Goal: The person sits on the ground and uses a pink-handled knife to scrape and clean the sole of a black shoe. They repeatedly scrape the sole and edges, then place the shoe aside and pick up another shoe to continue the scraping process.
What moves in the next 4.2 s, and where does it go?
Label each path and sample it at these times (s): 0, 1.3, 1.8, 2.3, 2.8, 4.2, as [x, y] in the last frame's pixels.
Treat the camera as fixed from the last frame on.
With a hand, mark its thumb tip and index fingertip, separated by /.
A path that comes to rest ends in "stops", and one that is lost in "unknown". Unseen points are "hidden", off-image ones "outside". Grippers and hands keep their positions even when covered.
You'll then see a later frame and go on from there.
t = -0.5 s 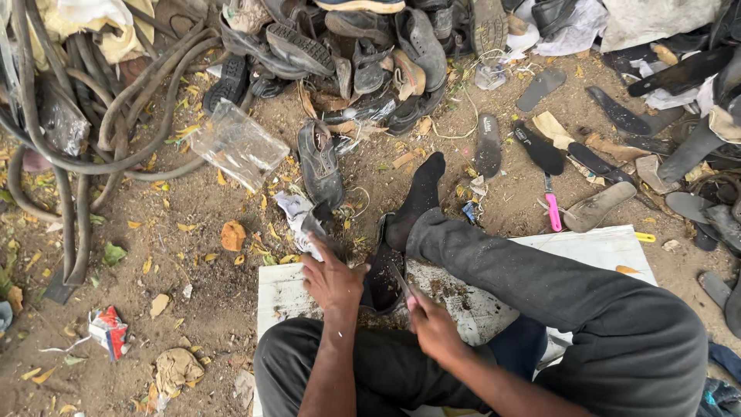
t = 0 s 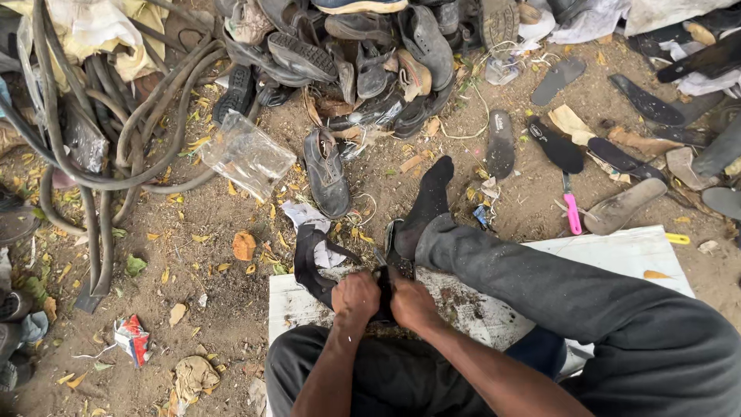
pink-handled knife: [387, 266] [444, 352] [443, 348] [437, 311] [427, 307] [424, 318]
black shoe sole: [391, 264] [394, 281] [394, 281] [394, 281] [398, 272] [399, 286]
black shoe upper piece: [311, 264] [337, 337] [348, 339] [320, 296] [315, 304] hidden
left hand: [374, 282]/[365, 288] [373, 349]/[367, 359] [364, 369]/[356, 371] [376, 273]/[358, 254] [409, 322]/[383, 264] [534, 269]/[535, 250]
right hand: [400, 298]/[394, 279] [454, 359]/[432, 344] [460, 359]/[445, 354] [456, 330]/[447, 310] [448, 328]/[435, 312] [443, 331]/[431, 312]

